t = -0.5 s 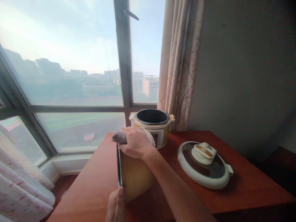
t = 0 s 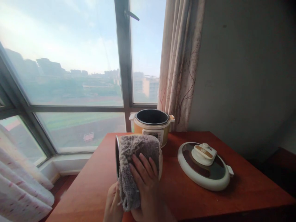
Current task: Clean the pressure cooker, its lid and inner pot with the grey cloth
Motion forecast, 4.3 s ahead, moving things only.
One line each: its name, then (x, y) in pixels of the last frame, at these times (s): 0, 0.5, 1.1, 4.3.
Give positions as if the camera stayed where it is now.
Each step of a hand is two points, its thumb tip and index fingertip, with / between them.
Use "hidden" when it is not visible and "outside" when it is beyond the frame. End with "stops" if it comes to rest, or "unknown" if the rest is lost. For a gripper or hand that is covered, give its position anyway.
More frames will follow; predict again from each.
gold inner pot with black interior: (136, 166) (135, 164) (134, 161) (138, 162)
grey patterned cloth: (137, 166) (136, 159) (135, 138) (146, 145)
right hand: (131, 197)/(128, 166) (129, 186)/(125, 158) (122, 138)/(125, 135) (136, 157)/(137, 139)

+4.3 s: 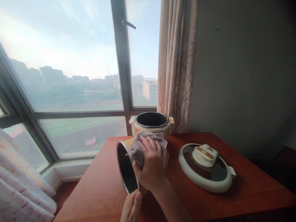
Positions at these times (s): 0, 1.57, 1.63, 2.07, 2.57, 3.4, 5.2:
gold inner pot with black interior: (138, 166) (139, 165) (139, 165) (139, 163) (135, 166) (134, 161) hidden
grey patterned cloth: (146, 149) (144, 168) (146, 169) (147, 178) (141, 144) (141, 169) (140, 154)
left hand: (139, 193)/(144, 193) (135, 193)/(136, 191) (136, 190)/(136, 189) (131, 162)/(139, 162) (138, 195)/(139, 188) (128, 177)/(134, 181) unknown
right hand: (135, 161)/(136, 142) (139, 195)/(133, 169) (142, 190)/(136, 169) (143, 197)/(134, 186) (129, 149)/(127, 140) (133, 200)/(130, 173) (132, 176)/(131, 151)

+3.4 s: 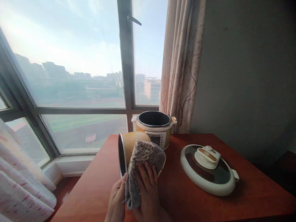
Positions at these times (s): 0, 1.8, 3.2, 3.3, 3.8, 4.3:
gold inner pot with black interior: (137, 159) hidden (136, 168) (135, 167) (133, 160) (135, 158)
grey patterned cloth: (144, 168) (143, 153) (142, 143) (141, 143) (144, 154) (146, 168)
right hand: (134, 199)/(133, 172) (135, 175)/(134, 150) (129, 140)/(131, 138) (130, 140)/(131, 136) (138, 179)/(135, 154) (137, 196)/(137, 169)

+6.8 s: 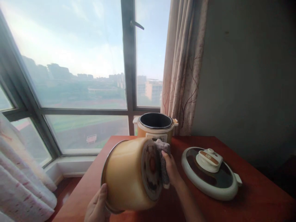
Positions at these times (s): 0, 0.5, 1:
grey patterned cloth: hidden (157, 145) (156, 181)

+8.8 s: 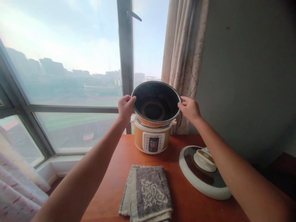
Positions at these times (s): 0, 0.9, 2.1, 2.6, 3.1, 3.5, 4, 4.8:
gold inner pot with black interior: (156, 104) (154, 114) (154, 115) (154, 116) (153, 120) (153, 123) (153, 127) (154, 128)
gold and white pressure cooker body: (153, 135) (153, 135) (153, 135) (153, 135) (153, 135) (153, 135) (151, 146) (153, 147)
left hand: (135, 98)/(131, 104) (137, 113)/(136, 105) (135, 114)/(136, 109) (136, 114)/(137, 110) (137, 117)/(138, 117) (137, 122)/(138, 119) (135, 124)/(138, 121) (134, 123)/(137, 122)
right hand: (179, 103)/(179, 98) (172, 113)/(172, 106) (172, 113)/(171, 107) (172, 114)/(170, 108) (170, 118)/(168, 116) (169, 121)/(167, 121) (172, 125)/(169, 124) (197, 150)/(198, 148)

